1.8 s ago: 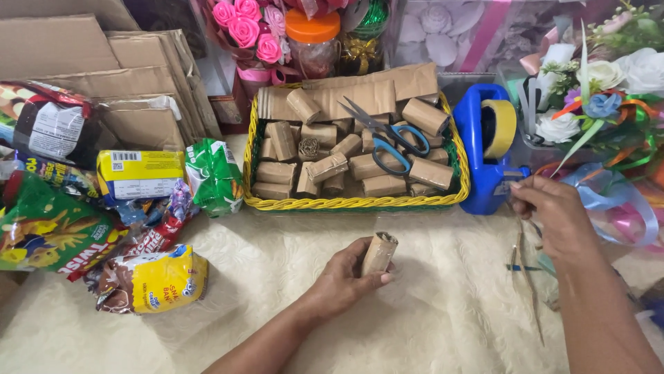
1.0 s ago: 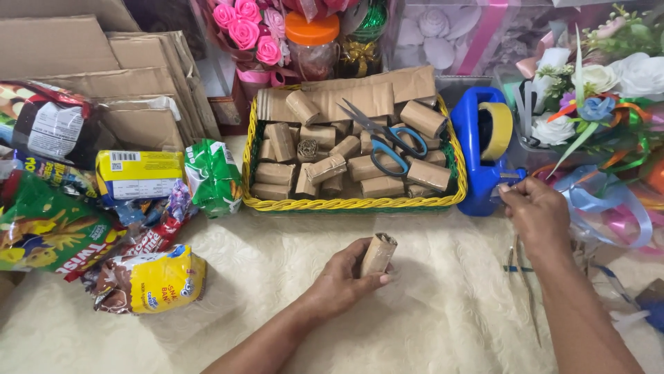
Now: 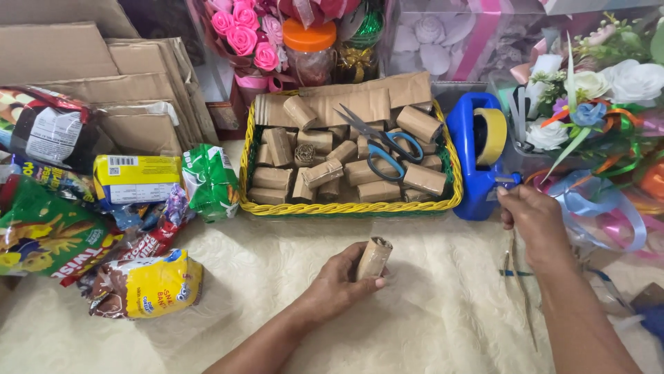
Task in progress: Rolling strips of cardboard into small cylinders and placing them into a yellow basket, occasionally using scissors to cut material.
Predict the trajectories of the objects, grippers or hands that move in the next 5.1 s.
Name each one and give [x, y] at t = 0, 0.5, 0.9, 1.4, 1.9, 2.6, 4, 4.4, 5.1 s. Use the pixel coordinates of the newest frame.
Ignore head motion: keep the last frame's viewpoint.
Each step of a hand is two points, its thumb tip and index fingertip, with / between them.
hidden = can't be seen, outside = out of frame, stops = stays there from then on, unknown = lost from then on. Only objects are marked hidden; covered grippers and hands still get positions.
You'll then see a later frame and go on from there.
rolled cardboard cylinder: [373, 260] [376, 259] [374, 257] [368, 243] [371, 239] [368, 239] [362, 232] [363, 233] [375, 238]
piece of clear tape: hidden [500, 184] [486, 205] [398, 261] [379, 271] hidden hidden hidden hidden
left hand: [384, 280]/[384, 252] [386, 280]/[384, 249] [384, 278]/[382, 247] [354, 257]/[373, 225] [357, 249]/[371, 220] [371, 254]/[364, 216] [345, 236]/[361, 217] [343, 233]/[365, 230] [353, 240]/[367, 225]
right hand: [499, 191]/[502, 207] [501, 190]/[513, 217] [486, 210]/[497, 229] [401, 264]/[414, 273] [374, 267]/[393, 273] [377, 258]/[382, 270] [360, 251]/[375, 238] [370, 240]/[371, 199] [370, 250]/[368, 222]

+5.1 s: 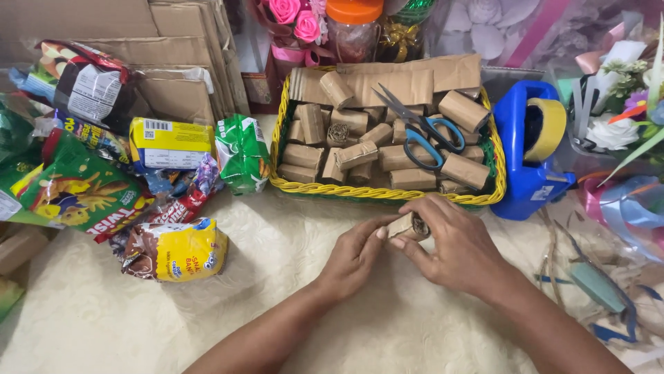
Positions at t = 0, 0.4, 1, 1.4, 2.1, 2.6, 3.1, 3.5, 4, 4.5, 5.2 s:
rolled cardboard cylinder: [407, 228] [406, 238] [391, 234] [386, 239] [397, 238] [397, 240] [398, 240] [398, 239] [390, 233] [372, 221] [378, 241]
blue-handled scissors: [420, 125] [420, 125] [420, 125] [397, 117] [438, 173] [430, 189] [407, 195] [430, 173] [448, 99] [431, 133] [431, 133]
left hand: [383, 228]/[398, 214] [394, 256]/[396, 226] [387, 258]/[389, 222] [396, 258]/[391, 227] [405, 255]/[395, 234] [406, 255]/[397, 235] [405, 254]/[399, 235] [405, 257]/[392, 238] [410, 253]/[399, 238] [370, 210]/[391, 203] [382, 232]/[395, 235]
right hand: [400, 240]/[401, 211] [398, 249]/[398, 225] [409, 153]/[412, 124] [393, 133]/[416, 117] [439, 171]/[416, 162] [436, 195]/[413, 178] [416, 197]/[400, 185] [439, 182]/[427, 174] [453, 121]/[450, 106] [406, 200]/[396, 171] [367, 281]/[372, 203]

